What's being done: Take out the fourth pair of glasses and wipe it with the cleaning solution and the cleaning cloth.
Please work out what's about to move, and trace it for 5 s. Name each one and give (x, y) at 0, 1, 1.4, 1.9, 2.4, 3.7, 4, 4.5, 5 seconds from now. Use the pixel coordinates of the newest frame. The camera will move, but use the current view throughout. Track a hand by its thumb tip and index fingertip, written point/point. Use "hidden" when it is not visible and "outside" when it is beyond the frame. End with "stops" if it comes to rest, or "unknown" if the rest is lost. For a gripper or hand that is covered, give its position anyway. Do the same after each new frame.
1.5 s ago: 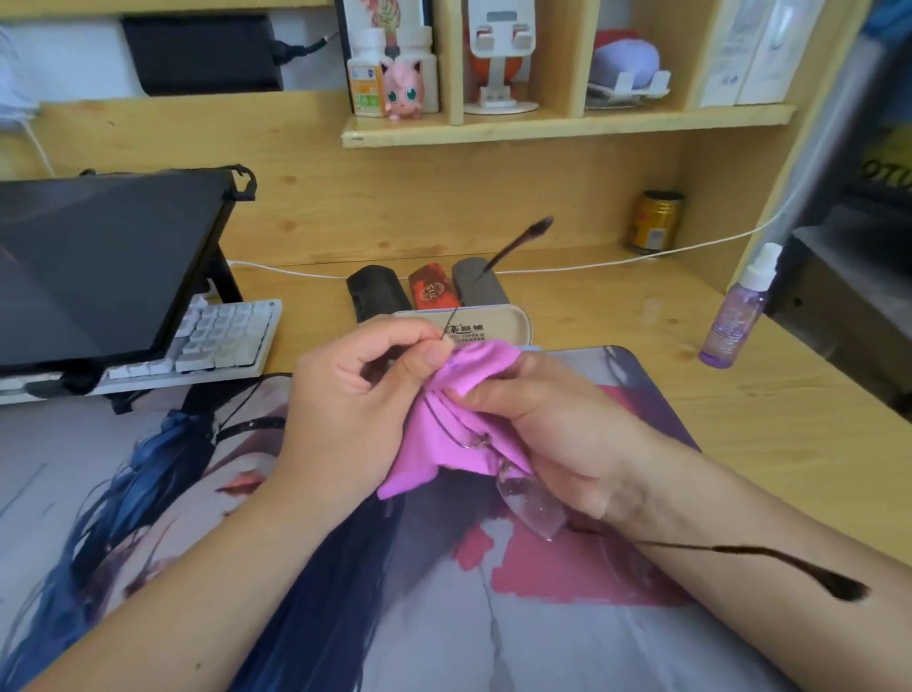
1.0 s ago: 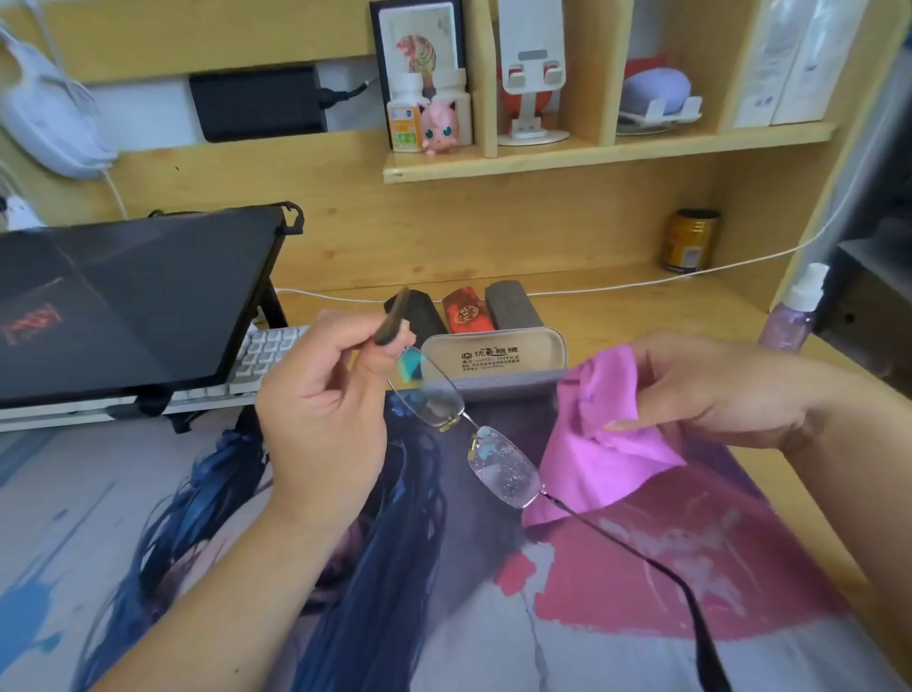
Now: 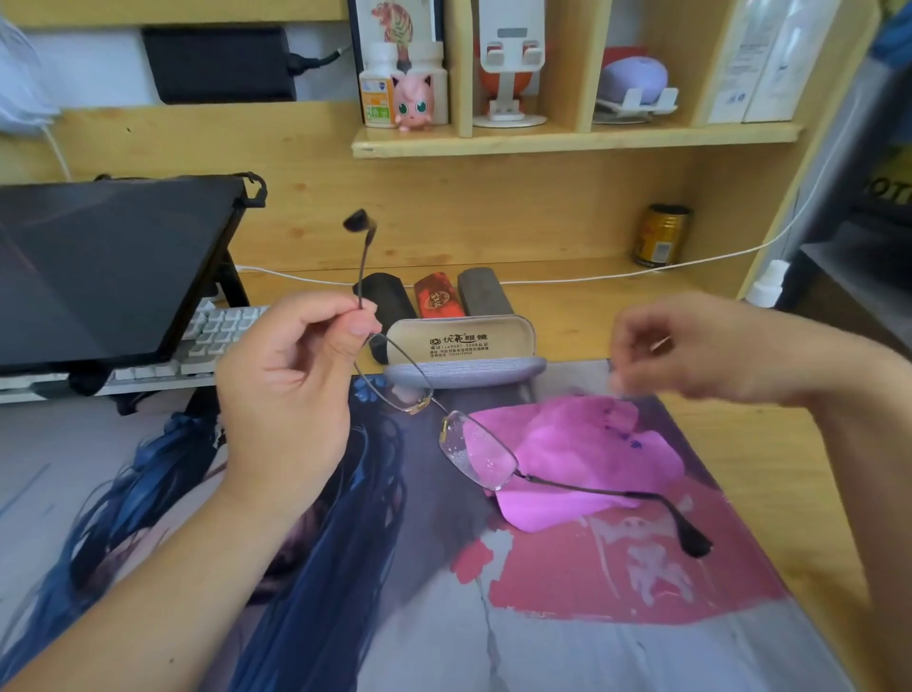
thin metal-framed glasses: (442, 408) (438, 407) (426, 404) (431, 416) (426, 405) (430, 420) (431, 414) (427, 406) (421, 407)
pink cleaning cloth: (573, 454) (523, 408) (489, 510) (492, 533) (497, 524) (495, 540) (493, 536) (479, 532) (490, 518)
left hand: (364, 302)/(377, 302) (358, 305)/(370, 302) (346, 304)/(356, 306) (359, 307)/(368, 307) (353, 300)/(358, 297) (367, 304)/(378, 312) (363, 300)/(371, 300) (351, 296)/(356, 300) (350, 291)/(352, 295)
right hand: (603, 387)/(624, 378) (525, 374)/(498, 387) (477, 485)/(449, 437) (476, 513)/(434, 482) (447, 471)/(427, 458) (431, 478)/(419, 467) (423, 456)/(417, 462) (436, 428)/(439, 457) (430, 437)/(412, 429)

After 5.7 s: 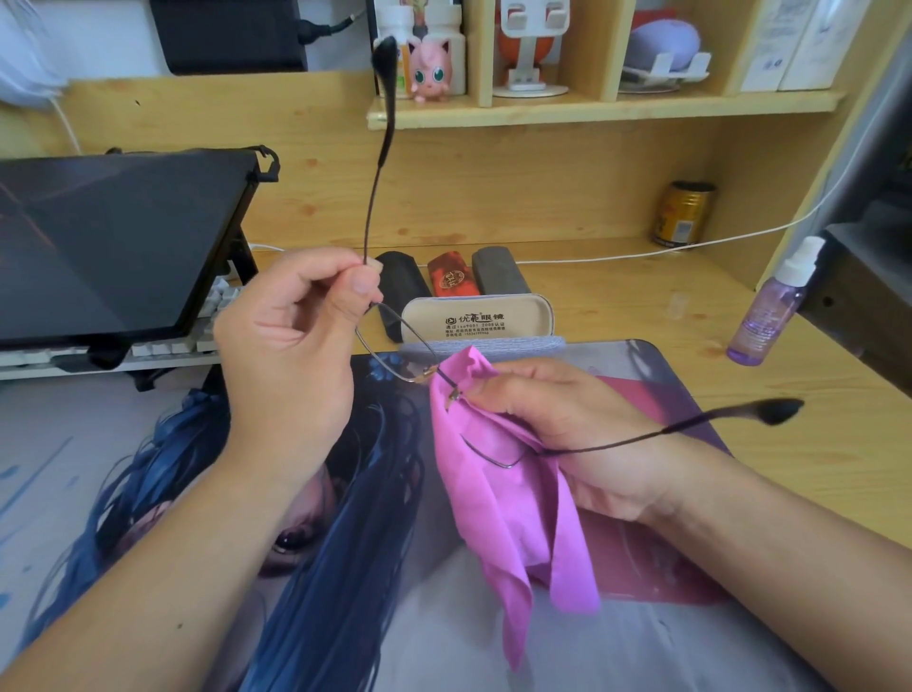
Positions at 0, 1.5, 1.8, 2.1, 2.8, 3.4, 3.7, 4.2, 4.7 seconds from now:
thin metal-framed glasses: (447, 380) (449, 402) (438, 390) (449, 402) (442, 381) (438, 393) (445, 382) (447, 380) (457, 385)
pink cleaning cloth: (510, 499) (523, 548) (495, 529) (523, 536) (502, 415) (495, 502) (503, 466) (478, 428) (549, 369)
left hand: (371, 260)/(381, 261) (386, 278)/(400, 285) (371, 271)/(377, 274) (389, 286)/(398, 284) (370, 272)/(382, 271) (363, 270)/(375, 274) (372, 272)/(382, 271) (374, 274)/(385, 277) (383, 284)/(396, 279)
right hand: (455, 392)/(446, 411) (466, 488)/(453, 485) (464, 464)/(465, 463) (454, 452)/(480, 476) (519, 308)/(487, 331) (479, 489)/(452, 468) (453, 425)/(466, 440) (466, 363)/(456, 399) (559, 276)/(573, 272)

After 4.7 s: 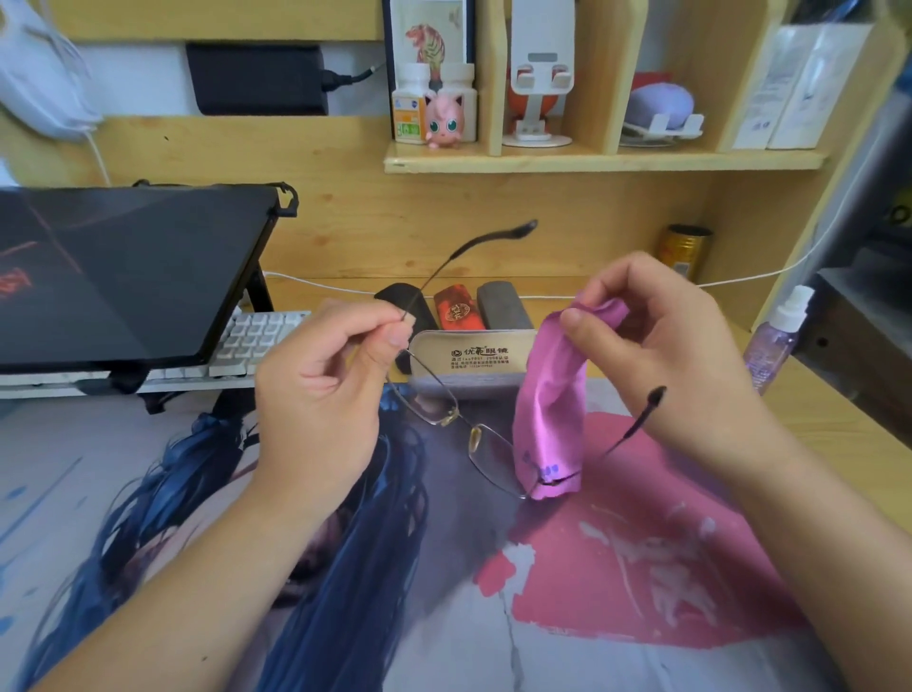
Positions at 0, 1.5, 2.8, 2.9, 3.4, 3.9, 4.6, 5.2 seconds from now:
thin metal-framed glasses: (466, 421) (512, 533) (505, 503) (497, 489) (498, 525) (496, 534) (469, 445) (454, 445)
pink cleaning cloth: (553, 407) (472, 541) (491, 497) (492, 501) (474, 520) (481, 532) (517, 427) (505, 571)
left hand: (399, 323)/(412, 320) (500, 394)/(514, 394) (479, 371)/(493, 376) (479, 363)/(487, 364) (499, 392)/(513, 395) (508, 399)/(528, 402) (429, 329)/(441, 339) (414, 320)/(430, 338)
right hand: (564, 319)/(578, 316) (490, 509)/(465, 499) (468, 447)/(449, 439) (491, 475)/(459, 458) (478, 512)/(456, 431) (486, 510)/(444, 330) (512, 393)/(492, 347) (491, 563)/(429, 488)

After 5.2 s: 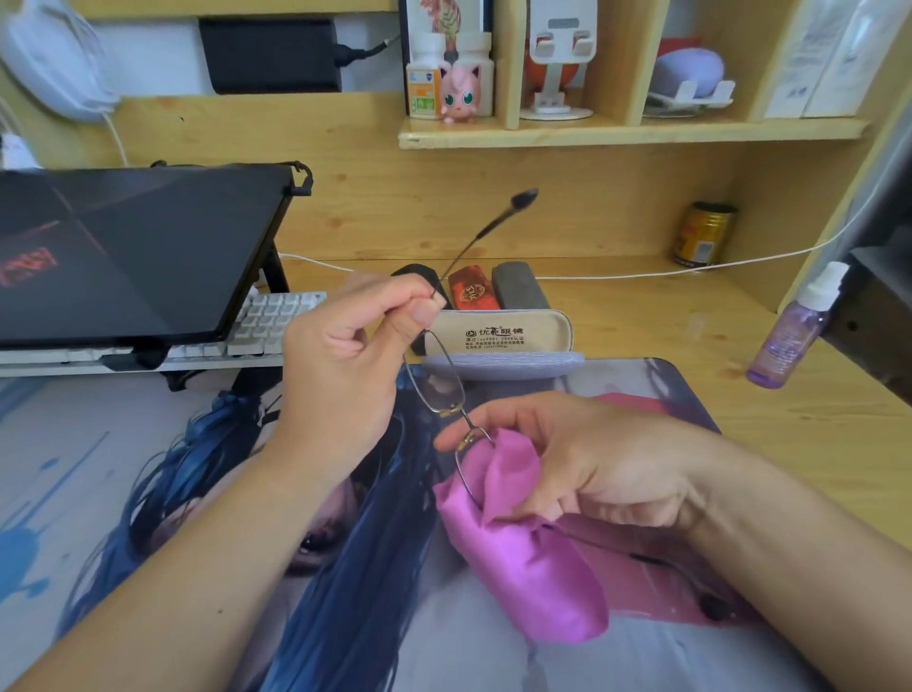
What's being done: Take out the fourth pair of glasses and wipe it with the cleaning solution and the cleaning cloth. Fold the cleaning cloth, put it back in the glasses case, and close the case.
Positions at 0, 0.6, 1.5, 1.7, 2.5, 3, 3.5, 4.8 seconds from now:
thin metal-framed glasses: (469, 421) (480, 392) (427, 328) (434, 325) (489, 368) (450, 441) (465, 483) (465, 483)
pink cleaning cloth: (520, 542) (524, 465) (589, 421) (589, 421) (589, 421) (589, 421) (611, 401) (759, 442)
left hand: (429, 295)/(445, 313) (417, 291)/(435, 290) (334, 272)/(352, 272) (356, 278)/(373, 276) (404, 368)/(413, 352) (381, 436)/(362, 429) (402, 338)/(382, 349) (579, 299)/(586, 307)
right hand: (506, 537)/(443, 464) (489, 406)/(464, 390) (604, 315)/(568, 298) (535, 324)/(527, 328) (560, 354)/(552, 357) (559, 453)/(541, 470) (604, 330)/(663, 359) (756, 329)/(752, 226)

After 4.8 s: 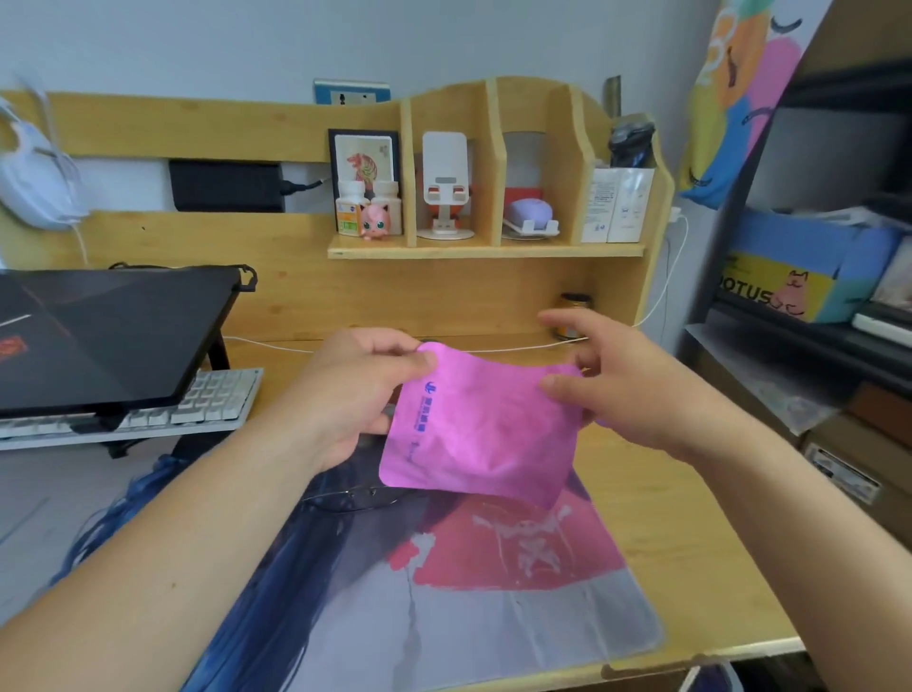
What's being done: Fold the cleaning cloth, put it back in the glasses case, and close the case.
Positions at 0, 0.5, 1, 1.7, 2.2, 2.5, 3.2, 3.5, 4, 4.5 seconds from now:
pink cleaning cloth: (484, 425) (505, 385) (527, 399) (551, 529) (533, 508) (532, 510) (517, 433) (530, 439) (505, 441) (506, 459)
left hand: (434, 362)/(438, 367) (533, 317)/(534, 324) (461, 356)/(463, 350) (496, 509)/(482, 538) (467, 471)/(450, 484) (491, 484)/(460, 486) (485, 427)/(486, 407) (491, 425)/(483, 419) (471, 410)/(473, 410) (465, 421)/(447, 401)
right hand: (539, 377)/(532, 317) (513, 349)/(504, 300) (573, 328)/(568, 341) (604, 521)/(600, 537) (562, 468)/(559, 476) (559, 476)/(558, 469) (569, 437)/(559, 412) (574, 417)/(563, 426) (551, 454)/(549, 461) (563, 462)/(526, 461)

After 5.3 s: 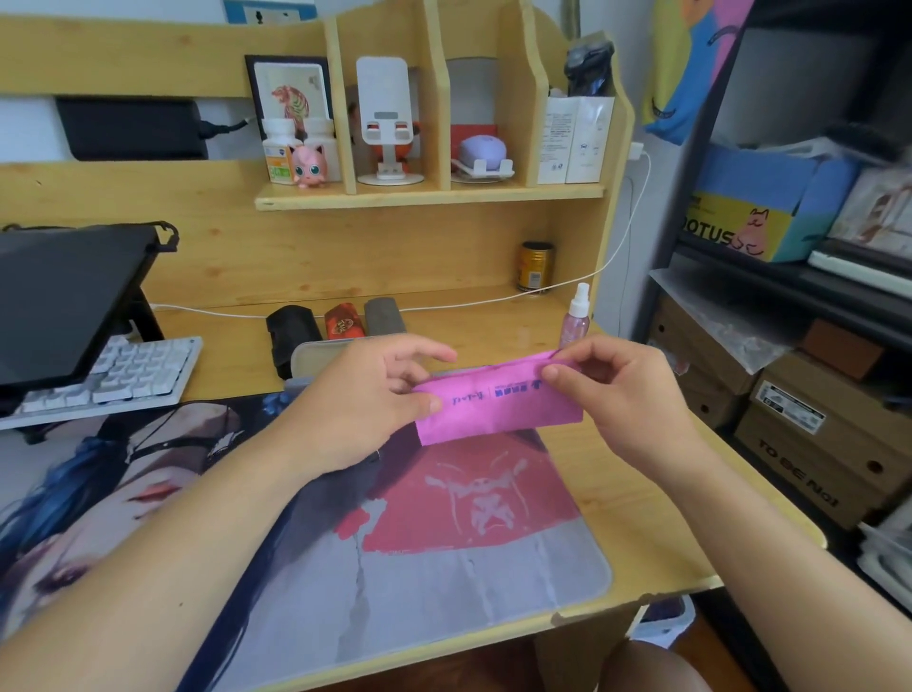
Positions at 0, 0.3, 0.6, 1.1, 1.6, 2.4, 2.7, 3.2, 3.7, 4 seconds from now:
pink cleaning cloth: (499, 401) (499, 407) (494, 411) (465, 435) (457, 417) (469, 421) (486, 427) (490, 433) (500, 504) (492, 497)
left hand: (439, 403)/(463, 360) (442, 402)/(446, 393) (435, 404)/(422, 406) (432, 388)/(425, 403) (454, 344)/(438, 350) (480, 354)/(458, 358) (505, 343)/(481, 335) (449, 425)/(439, 425) (430, 483)/(426, 505) (417, 489)/(420, 487)
right hand: (545, 369)/(544, 368) (556, 363)/(550, 371) (552, 370)/(559, 355) (512, 441)/(502, 396) (467, 438)/(482, 416) (475, 449)/(461, 363) (466, 450)/(463, 430) (553, 423)/(538, 421) (547, 478)/(546, 494) (526, 464)/(533, 468)

